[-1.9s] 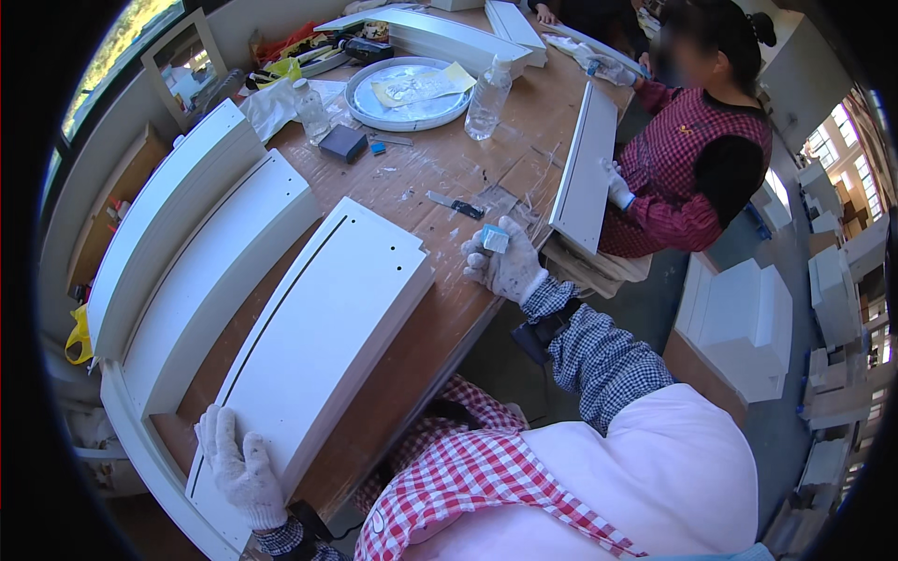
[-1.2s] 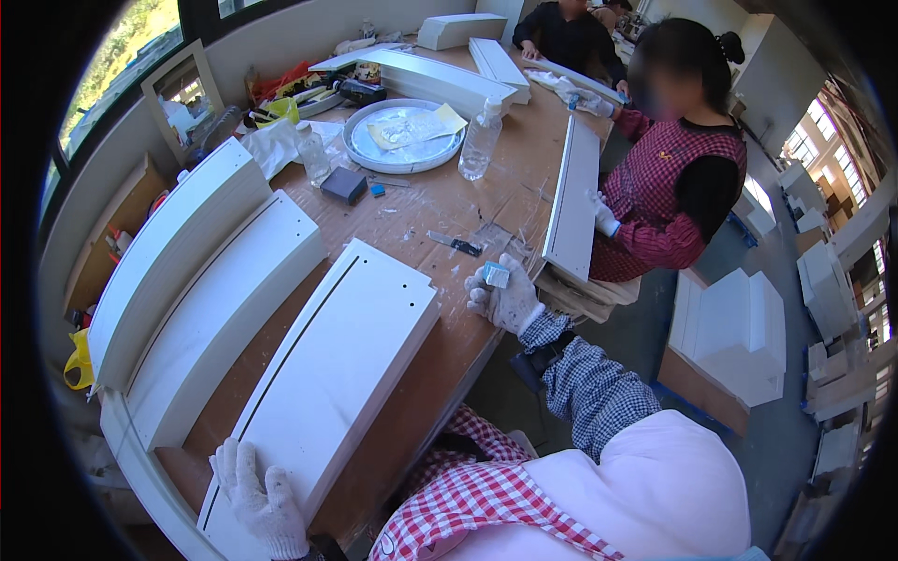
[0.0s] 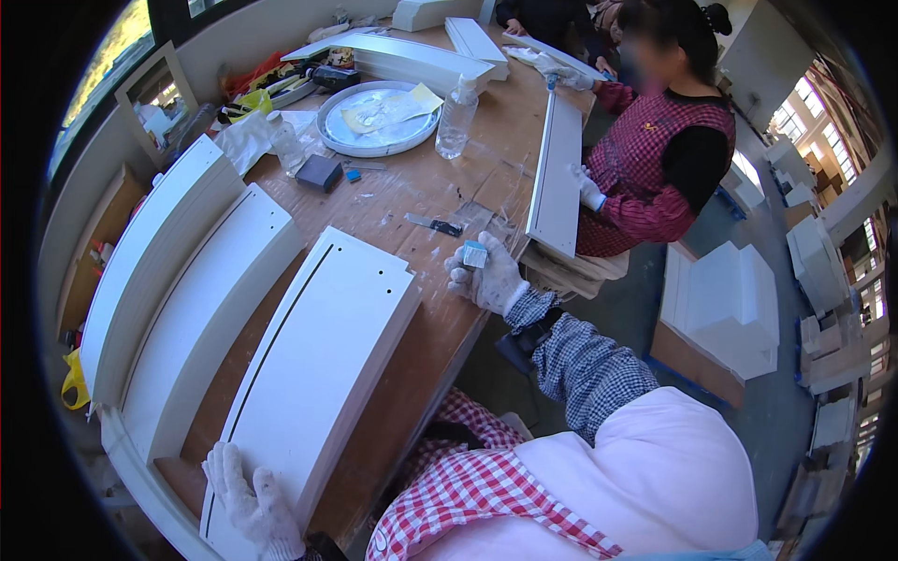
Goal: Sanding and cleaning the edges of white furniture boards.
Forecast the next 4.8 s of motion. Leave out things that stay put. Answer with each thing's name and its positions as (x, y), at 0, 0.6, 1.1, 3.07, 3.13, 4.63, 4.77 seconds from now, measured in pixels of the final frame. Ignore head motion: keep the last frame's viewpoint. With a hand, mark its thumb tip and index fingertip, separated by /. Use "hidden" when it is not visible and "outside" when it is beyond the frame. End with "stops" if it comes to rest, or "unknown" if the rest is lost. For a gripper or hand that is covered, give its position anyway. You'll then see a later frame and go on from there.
right hand: (486, 230)/(461, 253) (485, 234)/(462, 255) (486, 229)/(460, 252) (485, 230)/(461, 256) (485, 230)/(461, 256) (496, 241)/(459, 199) (503, 233)/(485, 214)

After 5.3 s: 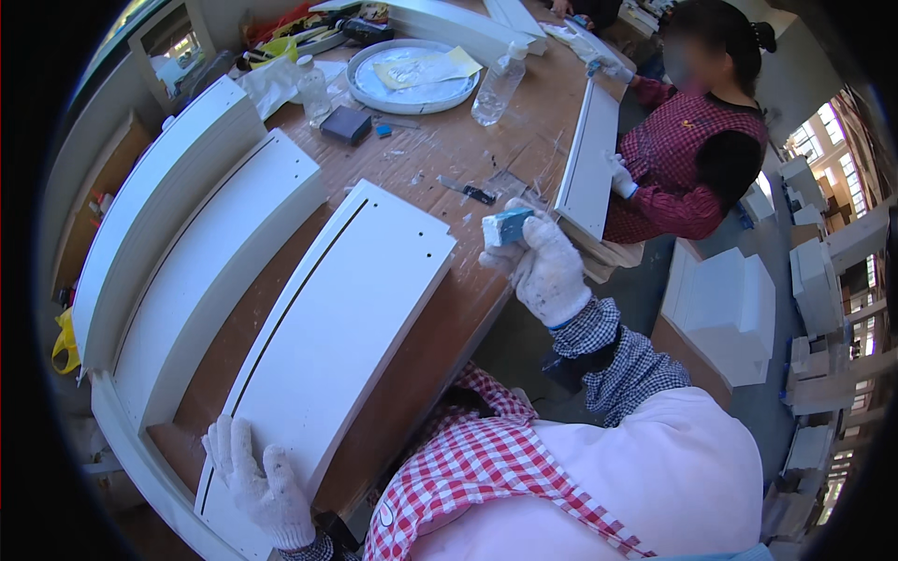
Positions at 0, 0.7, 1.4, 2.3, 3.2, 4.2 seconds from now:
small blue sanding block: (505, 229) (478, 258) (488, 260) (489, 259) (479, 271) (492, 200)
left hand: (257, 458)/(235, 428) (271, 455)/(242, 429) (277, 460)/(247, 433) (276, 468)/(246, 439) (261, 460)/(245, 439) (255, 455)/(239, 435)
right hand: (535, 218)/(512, 206) (494, 243)/(470, 241) (501, 244)/(476, 251) (501, 243)/(478, 250) (489, 253)/(463, 257) (507, 198)/(482, 179)

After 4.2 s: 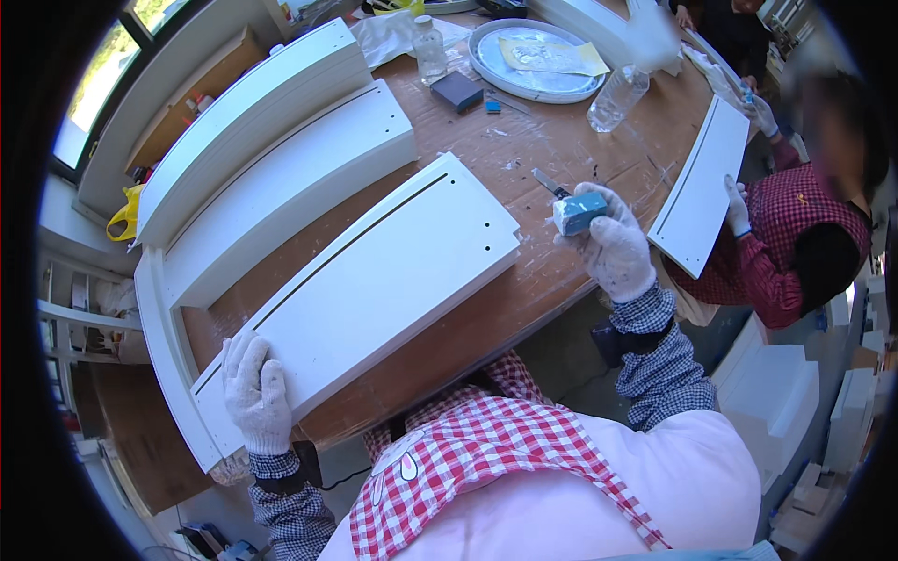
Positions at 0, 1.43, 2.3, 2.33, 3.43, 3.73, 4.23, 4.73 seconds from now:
small blue sanding block: (579, 212) (528, 227) hidden hidden (275, 455) (219, 477) (247, 466) (232, 467)
left hand: (265, 368)/(258, 345) (281, 368)/(266, 347) (283, 370)/(265, 345) (284, 367)/(265, 342) (265, 476)/(236, 417) (229, 479)/(204, 470) (263, 463)/(234, 461) (230, 470)/(217, 465)
right hand: (594, 215)/(576, 186) (509, 202)/(487, 172) (519, 212)/(497, 167) (516, 208)/(495, 163) (262, 426)/(236, 365) (268, 360)/(252, 315) (275, 379)/(256, 343) (278, 385)/(258, 351)

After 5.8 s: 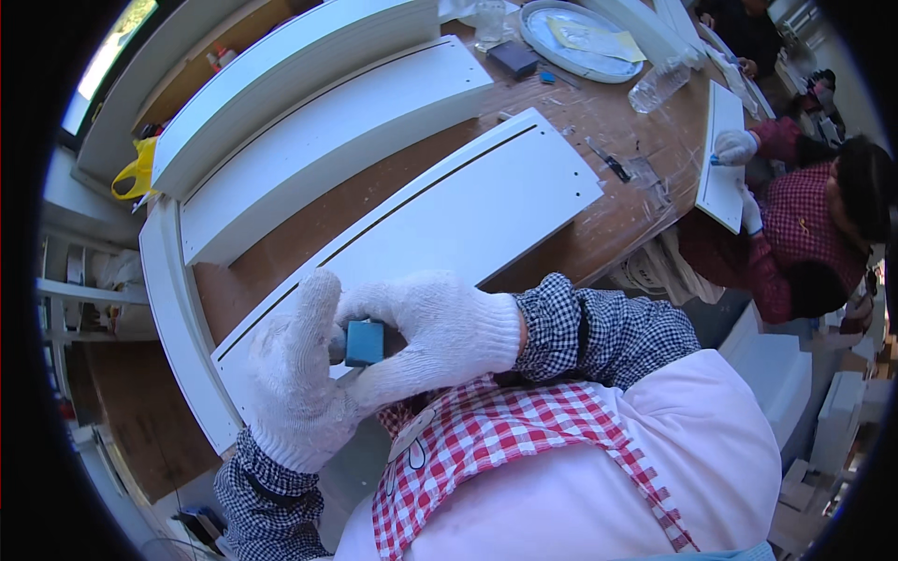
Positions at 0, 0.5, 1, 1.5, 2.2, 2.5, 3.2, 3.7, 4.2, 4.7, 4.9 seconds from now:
small blue sanding block: (365, 342) (540, 153) (646, 115) (697, 129) (428, 202) (648, 84) (599, 64) (568, 145) (514, 161) (485, 165) (490, 164)
white grooved furniture board: (418, 236) (418, 236) (407, 220) (422, 236) (414, 252) stops
left hand: (394, 383)/(320, 262) (372, 369)/(332, 243) (352, 322)/(313, 199) (338, 325)/(338, 284) (426, 339)/(387, 273) (425, 336)/(382, 271) (429, 331)/(388, 271) (426, 332)/(387, 271) (509, 305)/(464, 230) (323, 340)/(256, 322) (419, 316)/(346, 265)
right hand: (367, 384)/(332, 315) (565, 140)/(521, 137) (679, 117)/(628, 111) (727, 145)/(672, 113) (488, 165)/(444, 185) (668, 80)/(626, 76) (613, 53)/(585, 57) (601, 131)/(564, 135) (572, 134)/(484, 148) (521, 142)/(461, 155) (525, 139)/(467, 151)

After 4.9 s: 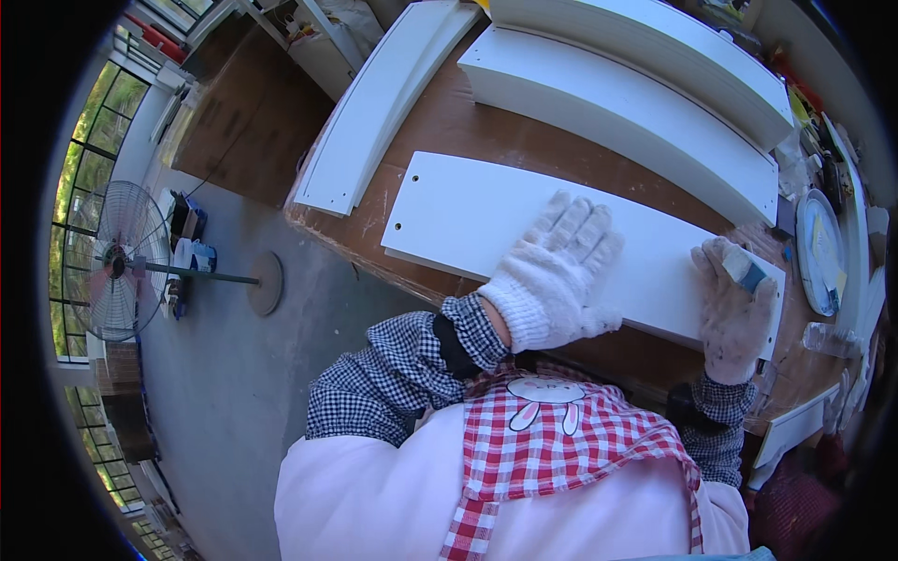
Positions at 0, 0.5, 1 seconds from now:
small blue sanding block: (744, 271) (742, 267) (602, 326)
left hand: (604, 302)/(593, 211) (580, 247)/(561, 170) (636, 368)/(664, 251)
right hand: (776, 284)/(739, 246) (775, 286)/(734, 245) (665, 315)/(621, 304)

